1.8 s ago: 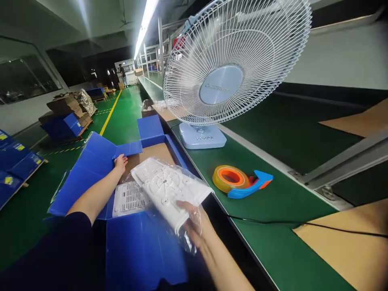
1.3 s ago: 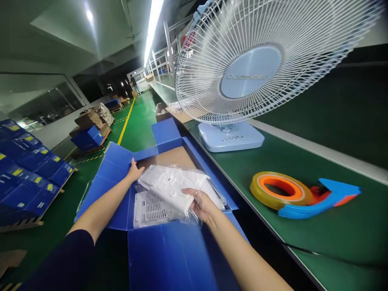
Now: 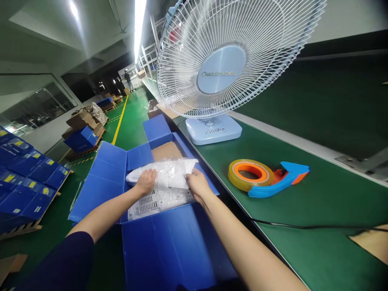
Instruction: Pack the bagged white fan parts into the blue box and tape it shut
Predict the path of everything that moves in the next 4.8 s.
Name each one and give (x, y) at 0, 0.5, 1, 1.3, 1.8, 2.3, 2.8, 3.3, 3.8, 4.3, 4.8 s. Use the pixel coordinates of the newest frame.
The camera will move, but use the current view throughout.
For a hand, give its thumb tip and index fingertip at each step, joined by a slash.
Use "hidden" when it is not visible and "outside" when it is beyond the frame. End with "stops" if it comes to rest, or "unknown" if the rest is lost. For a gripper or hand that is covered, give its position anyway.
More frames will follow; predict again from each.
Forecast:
bagged white fan part: (162, 174) (163, 176) (162, 177) (161, 174) (159, 165) (153, 156) (151, 155) (147, 148) (139, 145) (151, 154) (156, 160)
left hand: (153, 182)/(158, 173) (156, 186)/(163, 173) (164, 191)/(165, 175) (163, 183)/(164, 171) (155, 169)/(158, 162) (147, 158)/(150, 155) (146, 155)/(150, 151) (147, 146)/(149, 144) (149, 144)/(151, 144) (158, 153)/(160, 150) (159, 164)/(162, 158)
right hand: (182, 175)/(181, 168) (189, 168)/(187, 164) (186, 162)/(186, 161) (189, 165)/(190, 158) (187, 193)/(186, 185) (186, 194)/(187, 194) stops

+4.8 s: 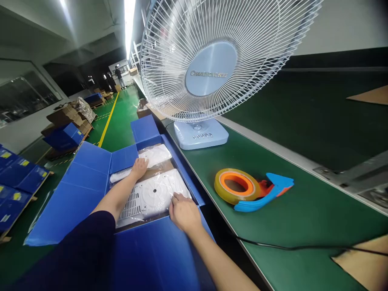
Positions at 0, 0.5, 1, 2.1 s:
left hand: (145, 168)/(148, 161) (143, 172)/(148, 164) (170, 184)/(169, 179) (182, 238)/(173, 214)
right hand: (172, 203)/(172, 202) (172, 203)/(173, 201) (173, 203)/(173, 202) outside

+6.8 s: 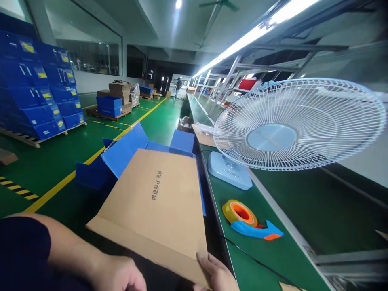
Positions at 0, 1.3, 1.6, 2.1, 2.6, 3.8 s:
brown printed cardboard sheet: (158, 204) (176, 179) (176, 181) (176, 175) (178, 179) (178, 179)

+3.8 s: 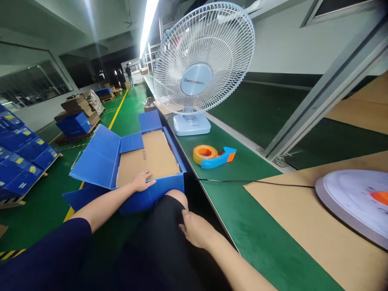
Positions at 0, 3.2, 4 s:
blue cardboard box: (144, 168) (144, 177) (146, 175)
brown printed cardboard sheet: (149, 158) (140, 169) (140, 169)
right hand: (184, 224)/(184, 218) (177, 207)/(181, 196) (179, 208)/(184, 185)

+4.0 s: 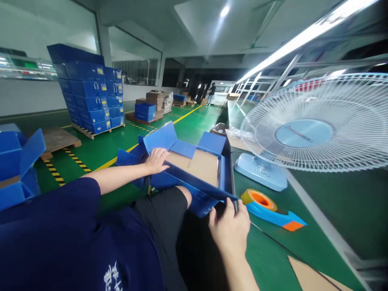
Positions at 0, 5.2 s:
blue cardboard box: (189, 174) (185, 141)
left hand: (168, 168)/(169, 157) (171, 115)/(170, 119)
right hand: (215, 206)/(229, 198) (158, 165)/(161, 175)

